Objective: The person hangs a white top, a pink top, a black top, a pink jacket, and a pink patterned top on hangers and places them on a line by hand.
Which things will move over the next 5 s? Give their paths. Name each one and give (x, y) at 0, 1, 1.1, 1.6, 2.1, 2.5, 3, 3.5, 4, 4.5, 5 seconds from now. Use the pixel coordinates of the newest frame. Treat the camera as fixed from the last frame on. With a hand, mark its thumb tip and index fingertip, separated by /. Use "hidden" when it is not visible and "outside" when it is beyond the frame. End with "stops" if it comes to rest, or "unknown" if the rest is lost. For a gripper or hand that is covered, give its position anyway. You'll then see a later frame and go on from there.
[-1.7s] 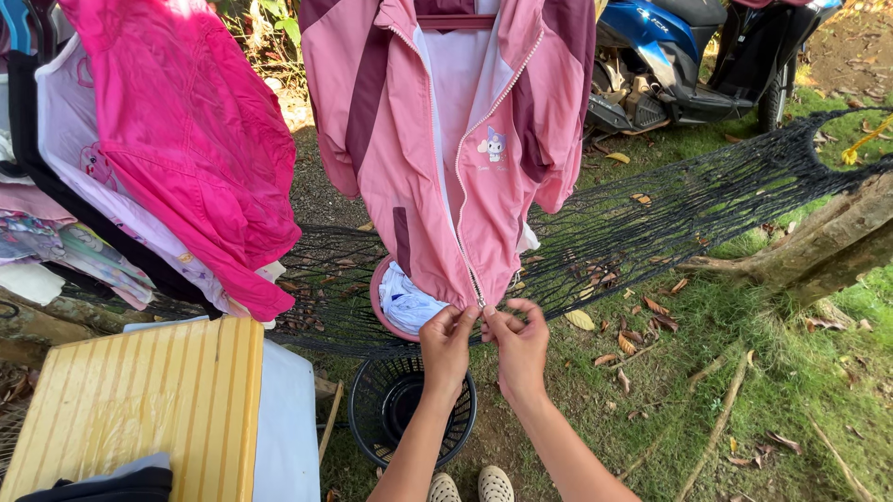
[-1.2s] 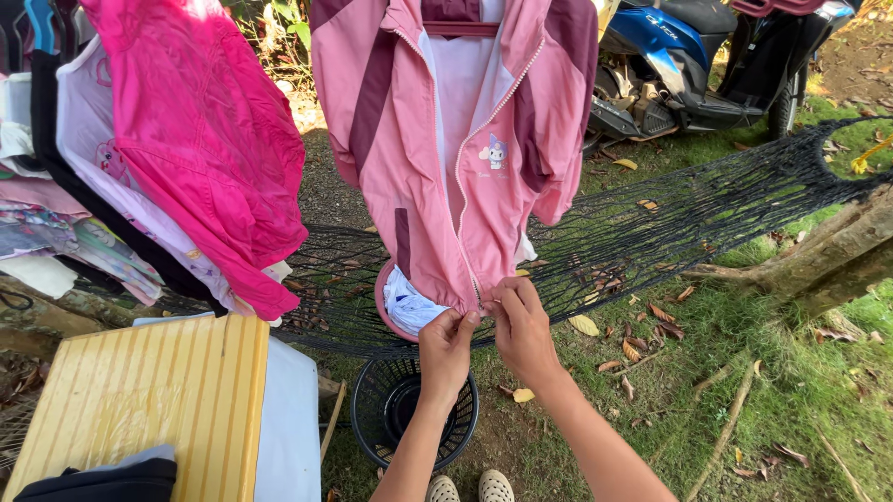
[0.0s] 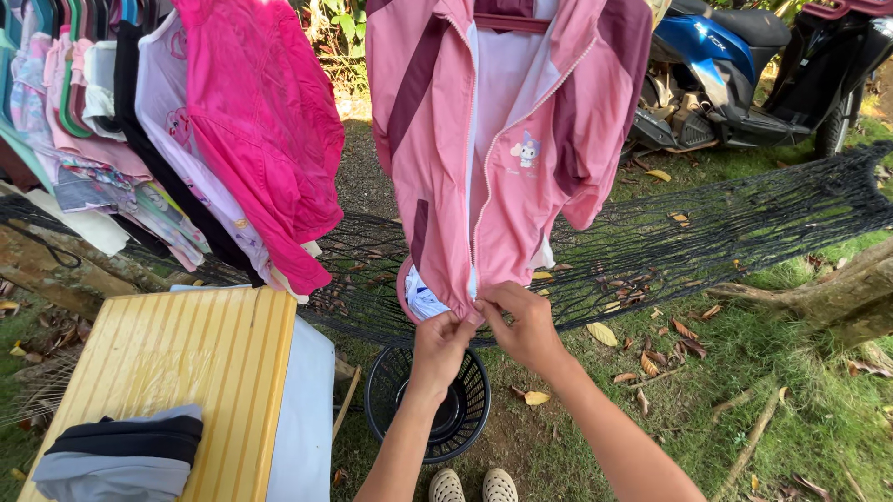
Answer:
pink jacket with maroon stripes: (488, 139) (506, 129) (499, 138) (479, 89) (487, 54) (492, 64) (513, 49) (489, 37) (489, 43) (488, 50) (497, 44)
red plastic hanger: (509, 17) (509, 17) (509, 17) outside outside outside outside outside outside outside outside
left hand: (474, 316)/(476, 327) (482, 323)/(469, 336) (475, 319)/(462, 332) (449, 266)/(442, 269) (409, 8)/outside outside outside outside outside outside outside
right hand: (483, 306)/(483, 295) (530, 32)/(540, 28) outside outside (615, 5)/(621, 6) outside outside outside outside outside outside

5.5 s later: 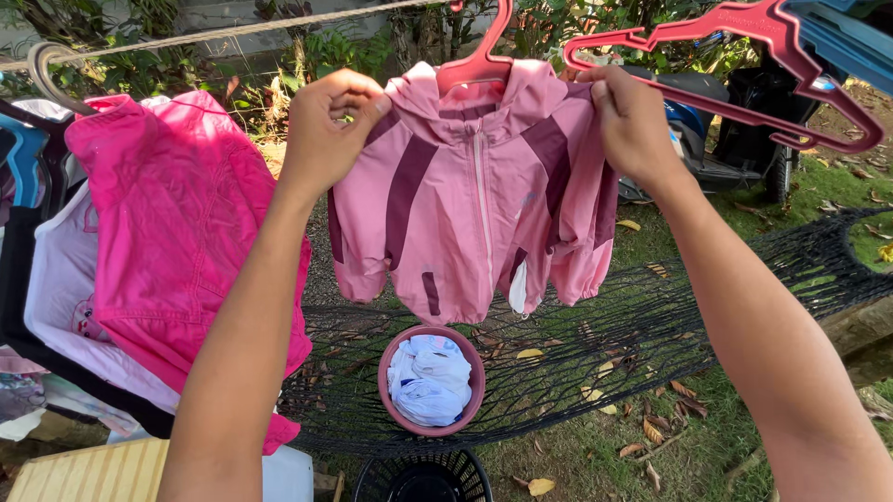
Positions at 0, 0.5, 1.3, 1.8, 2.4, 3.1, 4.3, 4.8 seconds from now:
pink jacket with maroon stripes: (477, 192) (465, 200) (487, 200) (465, 202) (466, 216) (502, 248) (497, 219) (486, 250)
left hand: (387, 105)/(381, 99) (351, 125)/(330, 100) (533, 300)/(531, 289) (514, 309)/(507, 314) (439, 380)/(428, 374) (448, 409)/(458, 417) (452, 399)/(449, 406) (389, 347)/(390, 353)
right hand: (594, 79)/(592, 87) (552, 134)/(556, 118) (536, 324)/(541, 305) (526, 317)/(524, 305) (451, 341)/(454, 366) (455, 362)/(454, 354) (549, 371)/(560, 375) (621, 246)/(643, 247)

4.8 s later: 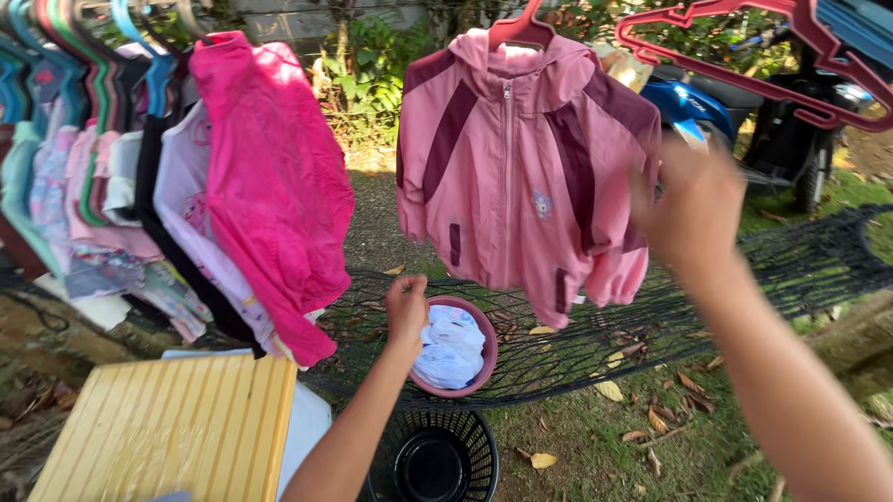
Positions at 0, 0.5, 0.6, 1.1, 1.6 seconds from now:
pink jacket with maroon stripes: (519, 170) (488, 157) (476, 156) (414, 220) (281, 212)
red plastic hanger: (520, 32) (494, 27) (483, 30) (383, 57) (240, 33)
left hand: (422, 277)/(422, 282) (265, 148)/(241, 139) (259, 135)/(222, 111) (270, 166)/(230, 130) (216, 174)/(205, 170)
right hand: (629, 168)/(647, 168) (529, 64)/(533, 41) (504, 69)/(513, 44) (374, 75)/(375, 39) (223, 104)/(247, 31)

